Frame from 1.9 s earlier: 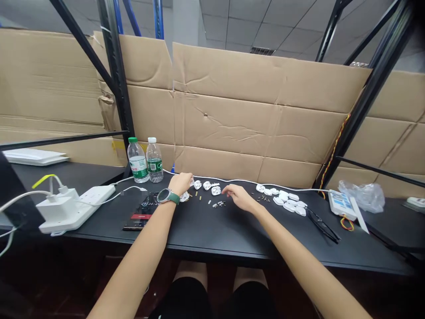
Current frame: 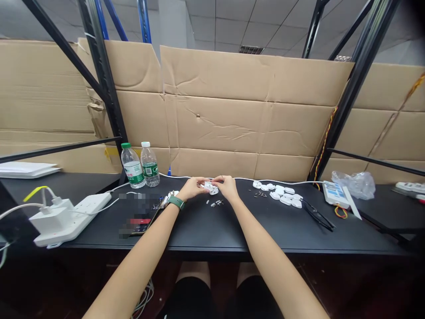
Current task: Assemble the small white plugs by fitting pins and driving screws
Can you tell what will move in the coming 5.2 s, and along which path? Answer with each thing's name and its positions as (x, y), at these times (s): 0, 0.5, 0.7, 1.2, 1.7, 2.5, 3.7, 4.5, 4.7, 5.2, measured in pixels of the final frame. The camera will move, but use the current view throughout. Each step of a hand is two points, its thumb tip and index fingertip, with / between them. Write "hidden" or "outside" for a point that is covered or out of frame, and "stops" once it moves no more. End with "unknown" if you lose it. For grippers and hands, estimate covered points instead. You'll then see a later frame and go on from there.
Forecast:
small white plug body: (208, 185) (208, 186) (208, 187) (208, 187) (206, 185) (189, 179) (204, 186) (204, 187) (201, 183) (191, 179)
left hand: (210, 192)/(212, 182) (210, 193)/(211, 184) (210, 193)/(210, 184) (209, 193)/(209, 186) (210, 192)/(210, 186) (192, 180)/(191, 177) (207, 183)/(202, 182) (209, 183)/(207, 184) (202, 180)/(200, 180) (192, 176)/(191, 176)
right hand: (213, 183)/(212, 182) (213, 185)/(211, 183) (213, 185)/(210, 185) (212, 186)/(209, 187) (210, 187)/(210, 188) (201, 198)/(195, 200) (210, 182)/(207, 182) (207, 185)/(205, 185) (204, 187)/(199, 182) (195, 200)/(188, 194)

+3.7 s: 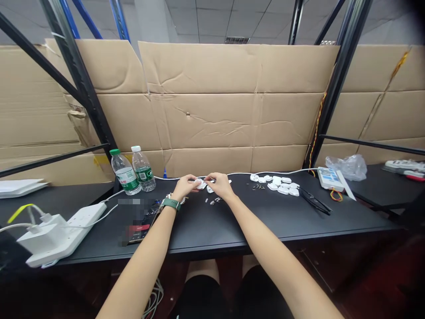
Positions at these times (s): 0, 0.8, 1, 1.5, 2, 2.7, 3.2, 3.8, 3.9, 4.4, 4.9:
small white plug body: (201, 184) (201, 185) (197, 182) (187, 179) (194, 182) (198, 181) (202, 185) (204, 184) stops
left hand: (204, 181)/(199, 181) (205, 181)/(204, 182) (198, 178)/(196, 179) (188, 176)/(187, 176) (196, 178)/(194, 178) (199, 177)/(199, 177) (206, 180)/(202, 181) stops
right hand: (207, 181)/(204, 180) (204, 184)/(201, 184) (201, 186)/(195, 182) (193, 200)/(186, 195) (198, 200)/(192, 202) (208, 181)/(204, 179) (205, 185)/(204, 186) (205, 186)/(206, 186) (206, 186)/(206, 186) (204, 186)/(204, 188) (206, 183)/(210, 180)

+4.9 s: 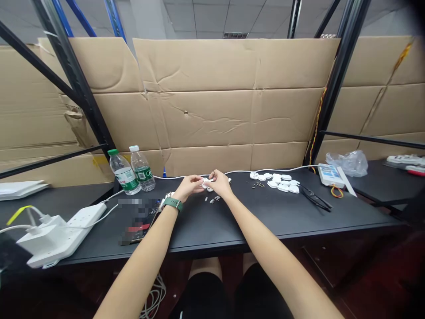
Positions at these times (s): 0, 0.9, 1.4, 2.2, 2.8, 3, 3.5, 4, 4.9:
small white plug body: (206, 183) (206, 189) (207, 189) (209, 189) (208, 187) (208, 187) (209, 188) (214, 190) (215, 190)
purple-handled screwdriver: hidden hidden hidden (225, 186) (218, 192) (220, 191) (224, 187) (230, 178) (231, 177)
left hand: (207, 180)/(205, 181) (212, 187)/(211, 184) (212, 187)/(209, 185) (213, 193)/(214, 186) (211, 185)/(211, 182) (212, 186)/(211, 183) (212, 187)/(213, 184) (220, 193)/(219, 186) (221, 191)/(220, 187)
right hand: (206, 182)/(210, 179) (211, 181)/(213, 182) (222, 195)/(219, 196) (225, 191)/(222, 190) (218, 199)/(216, 199) (219, 197)/(217, 198) (219, 191)/(219, 192) (217, 186)/(219, 189) (218, 186)/(219, 189)

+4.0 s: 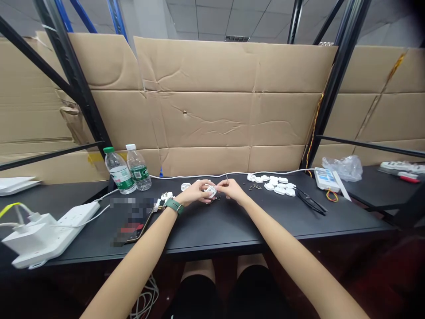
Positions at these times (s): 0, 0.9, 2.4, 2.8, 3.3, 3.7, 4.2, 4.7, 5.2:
purple-handled screwdriver: (227, 179) (228, 178) (224, 182) (223, 185) stops

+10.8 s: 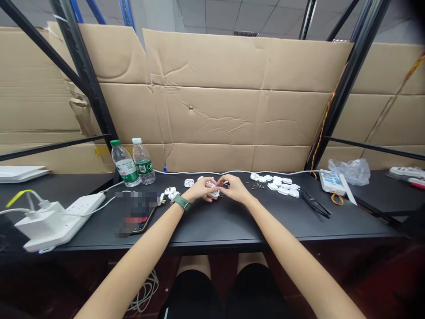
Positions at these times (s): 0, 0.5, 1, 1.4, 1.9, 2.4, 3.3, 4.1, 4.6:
purple-handled screwdriver: (223, 185) hidden hidden hidden hidden (233, 173) (234, 170) (228, 175) (230, 180)
right hand: (219, 187)/(218, 185) (218, 188)/(218, 188) (220, 188)/(219, 188) (219, 187)/(216, 187) (219, 187)/(219, 190) (233, 178)/(230, 170) (231, 168)/(229, 167) (226, 173)/(228, 175) (222, 178)/(230, 184)

